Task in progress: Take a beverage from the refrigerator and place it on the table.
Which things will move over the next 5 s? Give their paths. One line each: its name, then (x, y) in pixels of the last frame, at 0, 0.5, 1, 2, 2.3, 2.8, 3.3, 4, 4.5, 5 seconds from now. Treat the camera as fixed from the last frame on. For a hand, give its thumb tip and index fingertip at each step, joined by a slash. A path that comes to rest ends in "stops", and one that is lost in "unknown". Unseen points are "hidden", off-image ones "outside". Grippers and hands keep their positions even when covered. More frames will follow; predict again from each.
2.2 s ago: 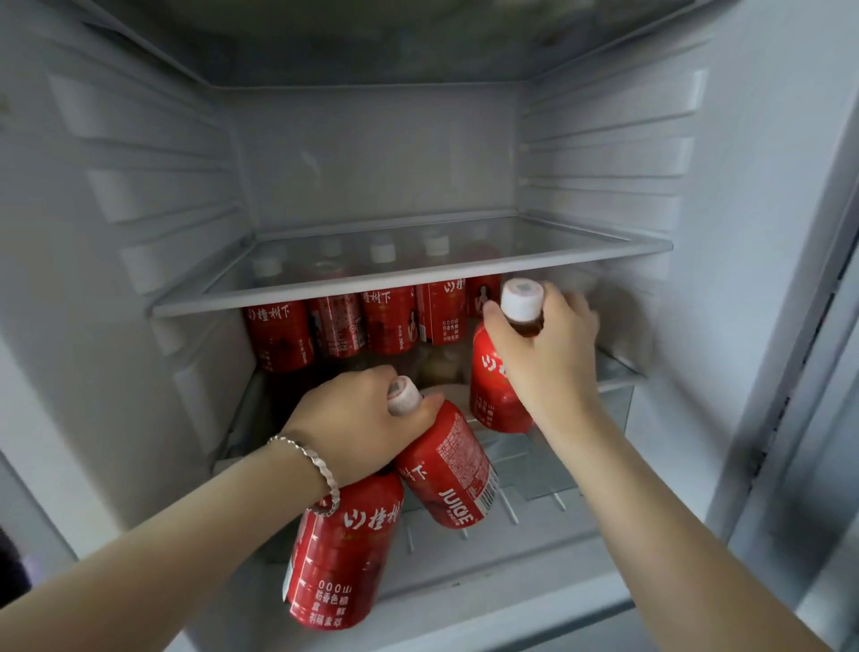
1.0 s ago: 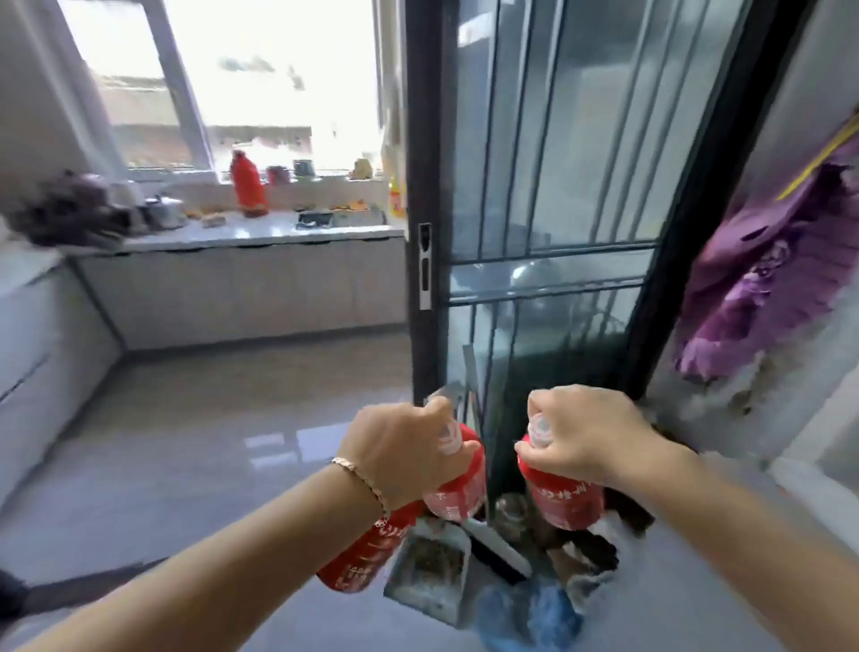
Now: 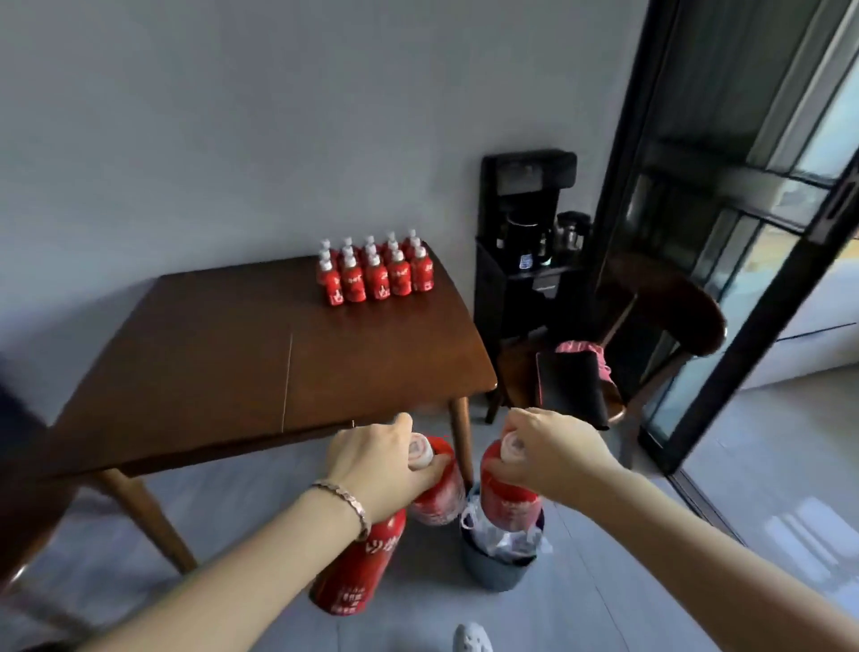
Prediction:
red juice bottle with white cap: (360, 565) (303, 352) (298, 295) (313, 286) (309, 293) (320, 274) (322, 280) (320, 273) hidden hidden
red juice bottle with white cap: (435, 484) (336, 315) (327, 282) (342, 287) (342, 288) (348, 285) (347, 284) (347, 284) hidden hidden
red juice bottle with white cap: (510, 489) (386, 318) (372, 302) (372, 280) (372, 280) (372, 280) (371, 278) (369, 280) (369, 280) hidden
left hand: (456, 448)/(411, 436) (342, 306)/(319, 304) (335, 282)/(323, 278) (330, 299)/(322, 293) (325, 303)/(313, 306) (335, 280)/(323, 287) (336, 288)/(318, 291) (365, 281)/(358, 287) (492, 318)/(492, 324) outside
right hand: (482, 452)/(505, 434) (367, 301)/(379, 295) (365, 287)/(376, 287) (332, 300)/(349, 286) (333, 298)/(357, 286) (335, 296)/(350, 303) (357, 297)/(373, 307) (391, 298)/(396, 300) (504, 345)/(518, 349) outside

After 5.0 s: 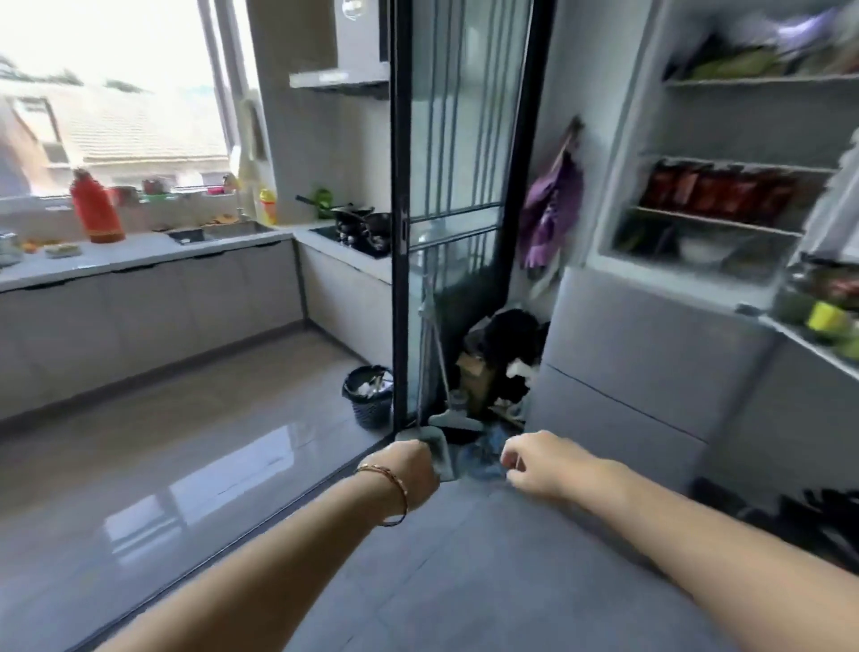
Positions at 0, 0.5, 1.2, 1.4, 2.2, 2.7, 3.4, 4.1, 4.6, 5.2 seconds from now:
red juice bottle with white cap: hidden (737, 192) (737, 192) (739, 189) (718, 191) (691, 210) (696, 209) (690, 211) (687, 209) (662, 216)
red juice bottle with white cap: hidden (776, 197) (776, 197) (776, 197) (776, 197) (776, 197) (777, 195) (765, 195) (733, 187) (704, 192)
left hand: (433, 466)/(427, 467) (571, 275)/(568, 282) (664, 206)/(667, 210) (686, 197)/(691, 197) (723, 171)/(721, 164) (715, 183)/(709, 189) (714, 178)/(706, 185) (713, 184)/(703, 189) (723, 181)/(697, 188) (714, 177)/(696, 189)
right hand: (508, 469)/(499, 462) (630, 290)/(624, 292) (706, 213)/(715, 210) (710, 198)/(730, 200) (692, 195)/(724, 195) (675, 207)/(682, 205) (747, 205)/(798, 205) (741, 206)/(764, 204) (707, 204)/(737, 200) (693, 209)/(700, 204)

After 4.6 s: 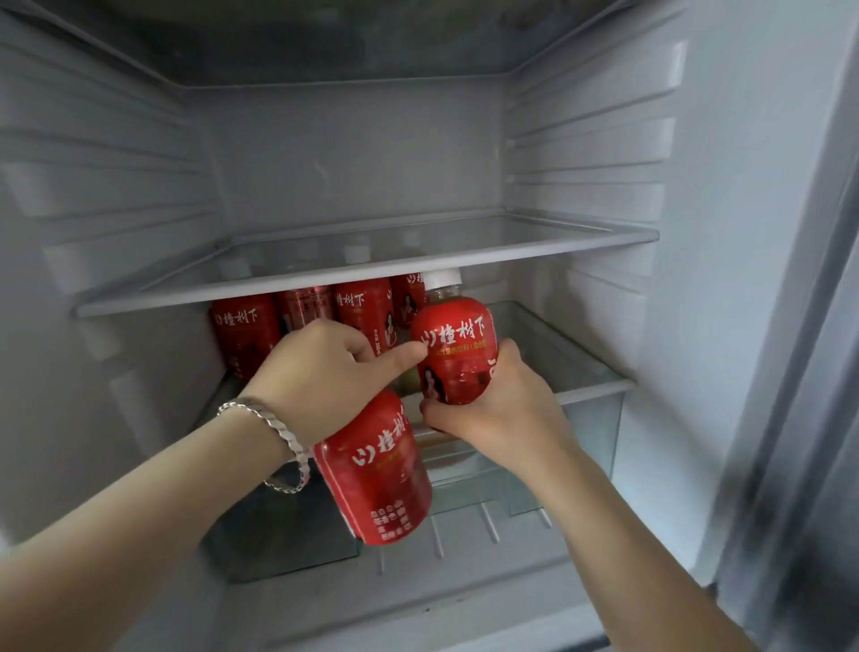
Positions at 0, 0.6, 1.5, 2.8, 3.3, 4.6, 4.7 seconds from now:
red juice bottle with white cap: (373, 464) (304, 527) (213, 569) (146, 618) hidden hidden hidden
red juice bottle with white cap: (455, 347) (408, 420) (350, 463) (318, 494) outside hidden hidden
red juice bottle with white cap: (365, 309) (365, 309) (371, 338) (437, 394) outside hidden hidden
left hand: (425, 342)/(363, 389) (387, 331)/(356, 384) (333, 373)/(288, 417) (346, 398)/(287, 421) outside unknown
right hand: (412, 411)/(465, 360) (413, 500)/(403, 436) (330, 381)/(386, 316) (459, 303)/(482, 343) outside unknown

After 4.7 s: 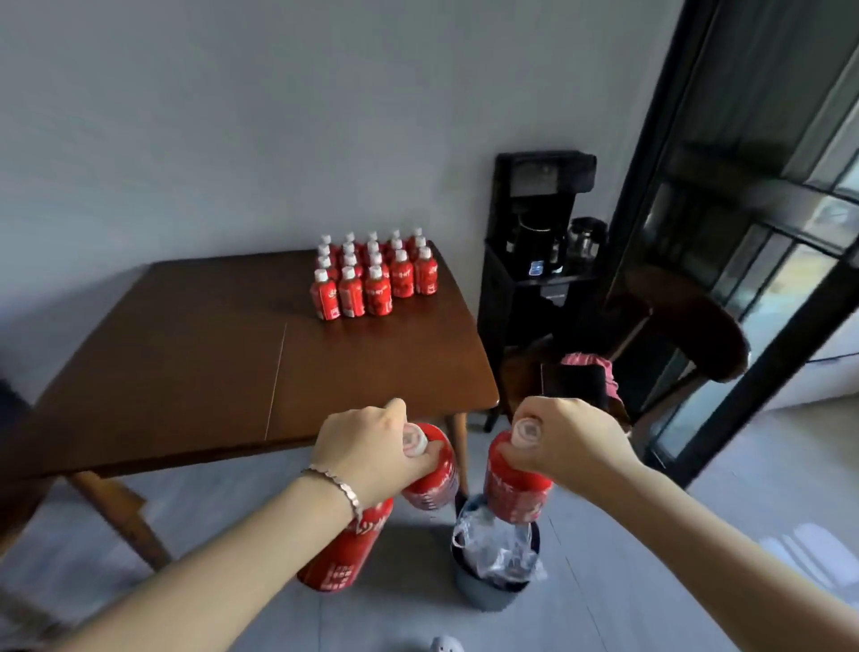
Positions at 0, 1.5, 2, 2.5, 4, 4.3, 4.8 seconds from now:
red juice bottle with white cap: (344, 544) hidden (369, 267) (352, 281) (322, 296) (318, 298) hidden
red juice bottle with white cap: (428, 468) (369, 271) (427, 294) (425, 279) stops
red juice bottle with white cap: (517, 477) (399, 283) stops
left hand: (445, 431)/(405, 422) (374, 274)/(359, 279) (379, 273)/(368, 277) (357, 306)/(347, 286) (332, 298)/(311, 303) (342, 321)/(333, 326) (512, 398)/(513, 401)
right hand: (497, 440)/(512, 431) (396, 277)/(396, 254) (414, 302)/(433, 291) (406, 297)/(440, 277) (366, 321)/(362, 322) (379, 326)/(382, 331) (530, 459)/(542, 463)

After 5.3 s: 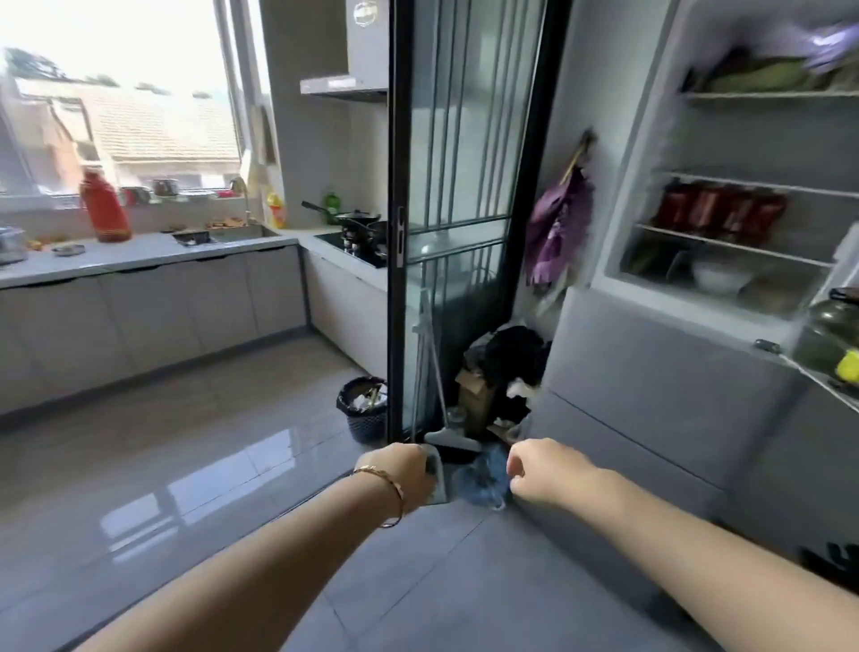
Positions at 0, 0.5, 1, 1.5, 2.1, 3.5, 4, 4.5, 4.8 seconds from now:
red cola can: (706, 208) (706, 208) (706, 208) (703, 210) (697, 201) (682, 214) (669, 206) (657, 235) (656, 235)
red juice bottle with white cap: (762, 218) (762, 218) (762, 218) (762, 218) (762, 218) (729, 219) (696, 231) (662, 284) (663, 268)
left hand: (430, 467)/(418, 470) (564, 290)/(559, 294) (643, 236)/(644, 241) (674, 222)/(675, 220) (697, 209)/(697, 192) (701, 205)/(698, 208) (678, 203)/(692, 209) (671, 241)/(678, 243) (669, 242)/(676, 243)
right hand: (518, 479)/(508, 476) (620, 305)/(616, 311) (695, 249)/(691, 253) (684, 218)/(711, 213) (671, 220)/(699, 212) (705, 221)/(720, 217) (673, 241)/(694, 226) (644, 273)/(655, 263) (646, 276)/(657, 261)

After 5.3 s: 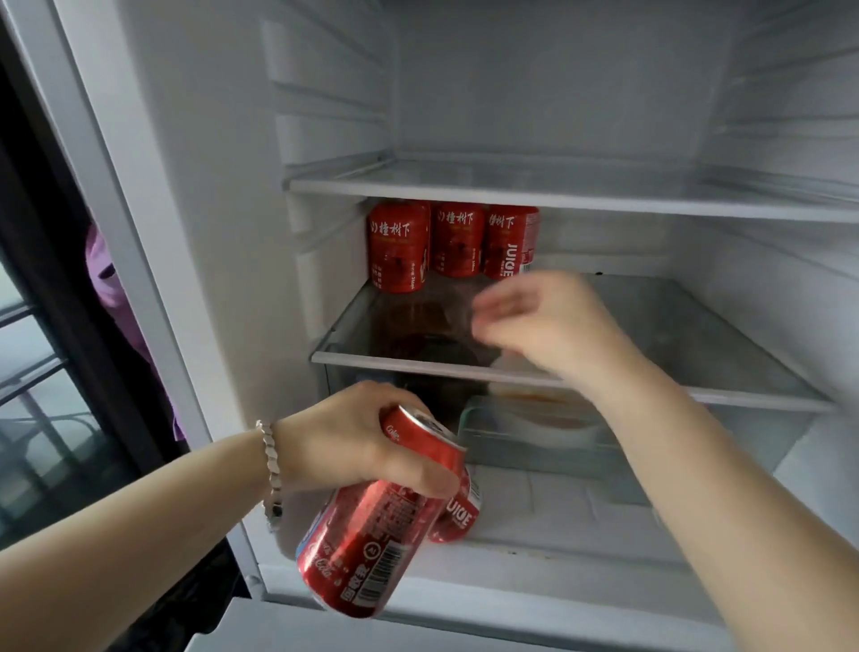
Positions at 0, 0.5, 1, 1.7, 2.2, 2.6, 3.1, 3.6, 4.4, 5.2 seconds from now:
red cola can: (381, 512) (392, 482) (409, 495) (400, 497) (408, 514) outside hidden hidden hidden hidden
red juice bottle with white cap: (510, 241) (510, 238) (526, 304) (565, 327) (569, 386) (453, 566) hidden hidden hidden hidden
left hand: (449, 500)/(452, 450) (461, 455)/(452, 431) (483, 474)/(472, 441) (473, 472)/(464, 442) (482, 483)/(451, 447) outside/(317, 640) unknown
right hand: (471, 331)/(461, 301) (470, 261)/(517, 246) (478, 362)/(515, 287) (563, 216)/(579, 249) (543, 278)/(589, 286) (368, 427)/(416, 428) unknown

